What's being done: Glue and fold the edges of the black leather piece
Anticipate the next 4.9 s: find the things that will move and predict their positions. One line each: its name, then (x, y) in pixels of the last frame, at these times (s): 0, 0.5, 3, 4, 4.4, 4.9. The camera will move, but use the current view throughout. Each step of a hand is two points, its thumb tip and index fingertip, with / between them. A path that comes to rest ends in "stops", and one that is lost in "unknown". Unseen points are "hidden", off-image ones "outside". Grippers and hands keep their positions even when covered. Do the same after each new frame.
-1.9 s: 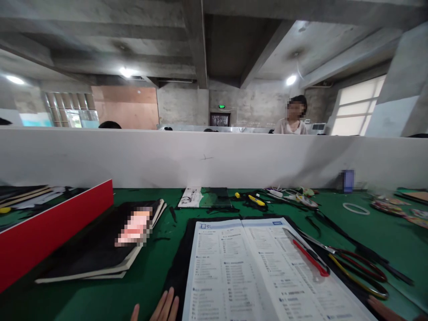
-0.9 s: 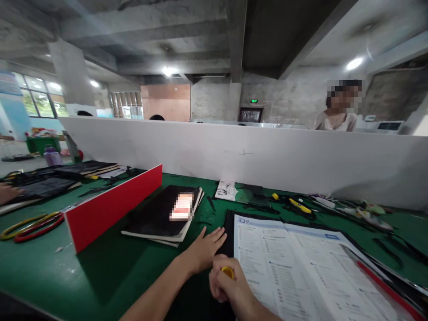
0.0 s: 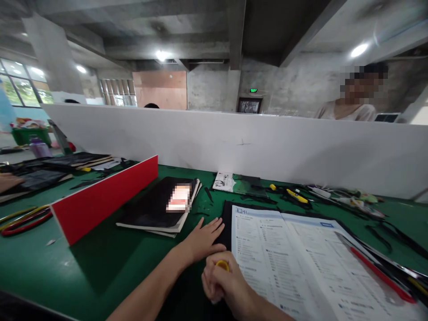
yellow glue stick: (221, 269) (214, 270) (223, 269) (230, 270) (232, 260) (231, 263)
right hand: (211, 276)/(217, 284) (203, 281)/(206, 285) (211, 276)/(215, 278) (220, 274)/(223, 277) (222, 264)/(227, 274) (224, 252)/(230, 264)

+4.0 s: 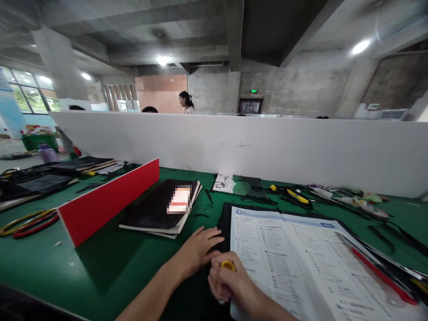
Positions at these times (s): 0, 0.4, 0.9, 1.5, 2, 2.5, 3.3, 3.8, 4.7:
yellow glue stick: (227, 269) (229, 259) (228, 263) (229, 266) (220, 289) (217, 270) (226, 265) (216, 290) (231, 253)
right hand: (217, 273)/(220, 276) (220, 263)/(224, 273) (221, 252)/(227, 263) (228, 246)/(234, 259) (218, 258)/(225, 271) (208, 274)/(208, 282) (225, 241)/(230, 258) (211, 262)/(216, 274) (222, 247)/(224, 255)

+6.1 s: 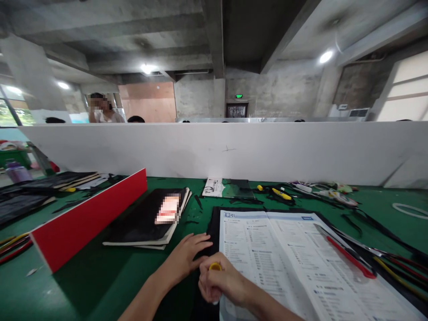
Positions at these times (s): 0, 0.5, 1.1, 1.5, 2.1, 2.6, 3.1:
yellow glue stick: (215, 271) (214, 267) (202, 273) (210, 261) (199, 297) (228, 241) (187, 233)
left hand: (205, 259)/(213, 244) (205, 262)/(213, 245) (203, 266)/(213, 246) (203, 265)/(213, 246) (205, 263)/(214, 248) (222, 252)/(222, 240) (187, 231)/(183, 228)
right hand: (206, 288)/(207, 291) (207, 277)/(206, 282) (194, 284)/(192, 291) (199, 266)/(200, 275) (195, 268)/(200, 282) (236, 220)/(231, 222) (231, 213)/(225, 220)

